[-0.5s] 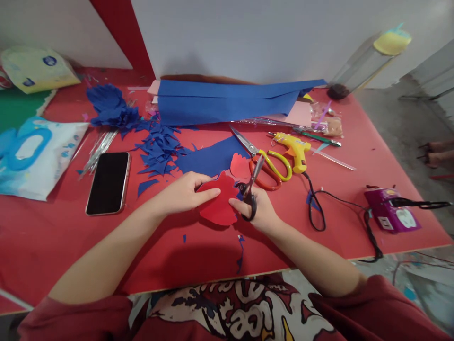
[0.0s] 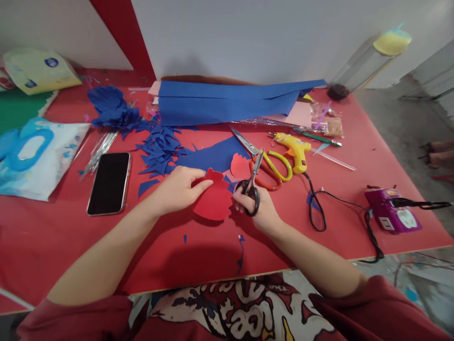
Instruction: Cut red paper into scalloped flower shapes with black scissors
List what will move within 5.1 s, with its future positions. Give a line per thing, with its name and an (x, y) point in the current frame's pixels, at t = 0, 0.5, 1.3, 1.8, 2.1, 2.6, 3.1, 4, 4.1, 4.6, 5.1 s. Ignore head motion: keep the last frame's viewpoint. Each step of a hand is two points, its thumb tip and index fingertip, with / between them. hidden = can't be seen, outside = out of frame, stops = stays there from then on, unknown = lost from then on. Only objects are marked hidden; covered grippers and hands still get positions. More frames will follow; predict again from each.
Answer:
large red scalloped paper shape: (213, 197) (196, 179) (198, 197) (199, 203) (199, 203) (199, 201) (211, 197) (225, 195) stops
black scissors: (250, 187) (232, 204) (229, 210) (230, 214) (230, 214) (230, 212) (244, 213) (252, 210) stops
left hand: (211, 180)/(195, 191) (191, 164)/(176, 176) (198, 179)/(179, 190) (200, 183)/(179, 193) (199, 183)/(179, 192) (200, 183)/(183, 193) (206, 178)/(187, 190) (216, 179)/(207, 194) (216, 179)/(206, 195) (217, 179)/(216, 191) (215, 179)/(219, 188)
right hand: (231, 194)/(237, 203) (231, 212)/(230, 225) (228, 219)/(230, 226) (230, 227)/(229, 231) (231, 227)/(230, 233) (230, 224)/(234, 230) (245, 218)/(229, 232) (252, 205)/(236, 227) (252, 203)/(236, 227) stops

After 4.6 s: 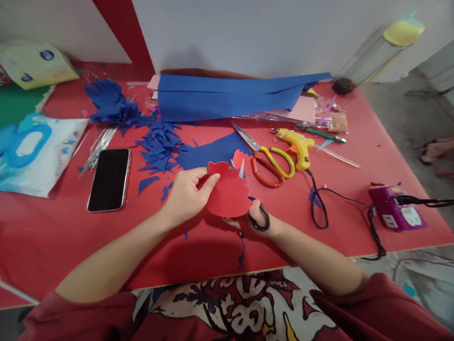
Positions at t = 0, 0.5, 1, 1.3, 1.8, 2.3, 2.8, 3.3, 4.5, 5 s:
large red scalloped paper shape: (226, 191) (227, 191) (226, 186) (230, 190) (232, 191) (232, 191) (229, 189) (223, 187) (203, 195) (201, 197)
black scissors: (253, 207) (254, 208) (256, 207) (258, 212) (257, 213) (254, 213) (251, 211) (247, 208) (235, 202) (234, 201)
left hand: (218, 176)/(217, 188) (217, 176)/(220, 185) (217, 171)/(204, 187) (219, 176)/(205, 192) (219, 178)/(210, 194) (219, 178)/(209, 194) (217, 176)/(202, 191) (212, 171)/(195, 187) (206, 179)/(201, 188) (204, 179)/(199, 189)
right hand: (256, 198)/(236, 225) (255, 197)/(238, 224) (243, 205)/(231, 222) (233, 213)/(242, 221) (229, 211)/(239, 215) (229, 211)/(235, 210) (226, 205)/(242, 214) (224, 208)/(243, 217) (230, 216)/(234, 229) (230, 216)/(236, 229)

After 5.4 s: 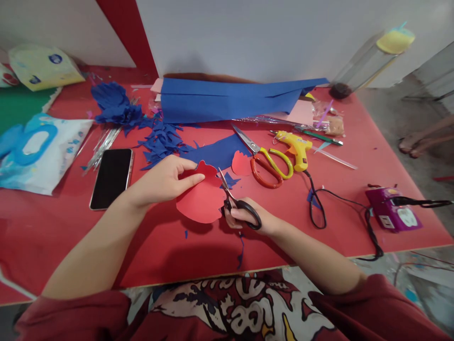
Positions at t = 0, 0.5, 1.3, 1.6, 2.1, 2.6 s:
large red scalloped paper shape: (201, 194) (200, 193) (199, 194) (199, 193) (199, 191) (198, 205)
black scissors: (233, 199) (230, 202) (231, 201) (233, 198) (236, 192) (235, 184)
right hand: (228, 212)/(237, 225) (226, 211)/(238, 227) (235, 209)/(234, 229) (234, 205)/(237, 223) (234, 198)/(231, 217) (229, 192)/(233, 186)

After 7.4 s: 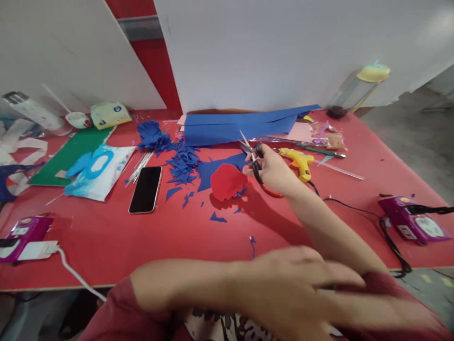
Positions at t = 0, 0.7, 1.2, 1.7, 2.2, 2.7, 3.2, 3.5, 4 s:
large red scalloped paper shape: (228, 182) (233, 216) (239, 201) (242, 196) (242, 194) (243, 198) (243, 209) (242, 211) (243, 202)
black scissors: (254, 156) (259, 173) (254, 169) (252, 167) (250, 170) (247, 173) (244, 187) (242, 189) (245, 183)
blue scalloped paper cutout: hidden (239, 190) (211, 196) (191, 200) (150, 160) (160, 170) (156, 169) stops
short blue paper strip: (214, 170) (214, 170) (214, 170) (214, 170) (214, 170) (214, 170) (227, 167) (227, 164) (226, 145)
left hand: (335, 316)/(354, 298) (221, 184)/(230, 196) (230, 188)/(235, 191) (181, 197)/(192, 198) (145, 165)/(148, 156) (158, 169)/(159, 168) (208, 174)/(211, 164) (210, 171)/(214, 161) (206, 144)/(205, 152)
right hand: (243, 172)/(251, 159) (246, 196)/(253, 173) (249, 180)/(251, 168) (255, 178)/(252, 169) (256, 178)/(251, 170) (257, 179)/(249, 172) (257, 189)/(250, 186) (254, 191)/(246, 188) (258, 186)/(247, 182)

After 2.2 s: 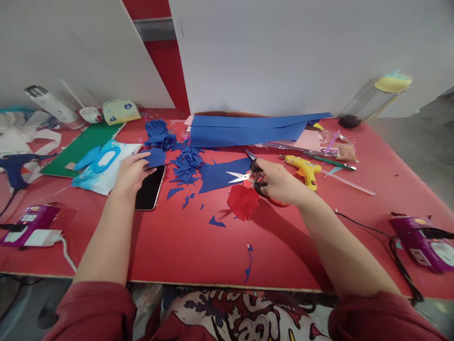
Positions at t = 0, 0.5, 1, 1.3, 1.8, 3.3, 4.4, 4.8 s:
large red scalloped paper shape: (243, 201) (244, 204) (243, 215) (242, 217) (244, 209) (237, 194) (234, 185) (234, 185)
black scissors: (253, 177) (250, 180) (245, 193) (243, 195) (247, 189) (250, 173) (255, 183) (253, 181)
blue scalloped paper cutout: (155, 158) (164, 169) stops
short blue paper strip: (223, 175) (223, 175) (229, 172) (229, 169) (228, 152) (239, 161) (231, 152) (234, 151)
left hand: (149, 163)/(153, 154) (162, 168)/(162, 167) (210, 177)/(214, 166) (213, 174)/(217, 164) (211, 147)/(208, 155) (235, 190)/(237, 198) (223, 179)/(225, 186) (225, 179)/(231, 178)
right hand: (259, 185)/(254, 177) (259, 186)/(252, 179) (259, 197)/(252, 193) (256, 198)/(248, 194) (260, 193)/(249, 188) (256, 181)/(252, 173) (239, 181)/(252, 182) (240, 180)/(251, 181)

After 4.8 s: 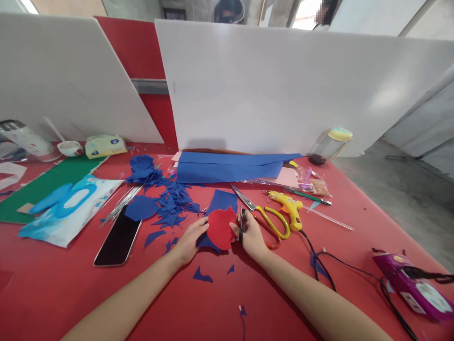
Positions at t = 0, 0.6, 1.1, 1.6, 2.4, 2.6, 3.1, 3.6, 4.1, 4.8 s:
large red scalloped paper shape: (222, 228) (223, 228) (224, 228) (224, 229) (216, 221) (216, 220) (225, 219) (230, 231) (221, 233) (216, 234)
black scissors: (242, 224) (244, 224) (242, 224) (243, 223) (244, 222) (241, 224) (252, 215) (258, 219) (249, 224) (242, 228)
short blue paper strip: (221, 205) (221, 206) (225, 206) (223, 206) (213, 203) (211, 202) (212, 209) (214, 221) (220, 211) (221, 212)
left hand: (212, 223)/(219, 220) (208, 223)/(218, 218) (208, 222)/(214, 207) (214, 229)/(222, 220) (209, 226)/(216, 218) (208, 225)/(216, 215) (201, 219)/(207, 222) (209, 222)/(212, 231) (207, 220)/(199, 232) (206, 220)/(212, 226)
right hand: (229, 223)/(240, 223) (229, 223)/(242, 221) (230, 223)/(241, 221) (229, 223)/(242, 221) (228, 224)/(242, 223) (225, 229)/(239, 224) (236, 220)/(246, 219) (241, 224)/(247, 218) (233, 230)/(239, 226) (228, 231)/(233, 229)

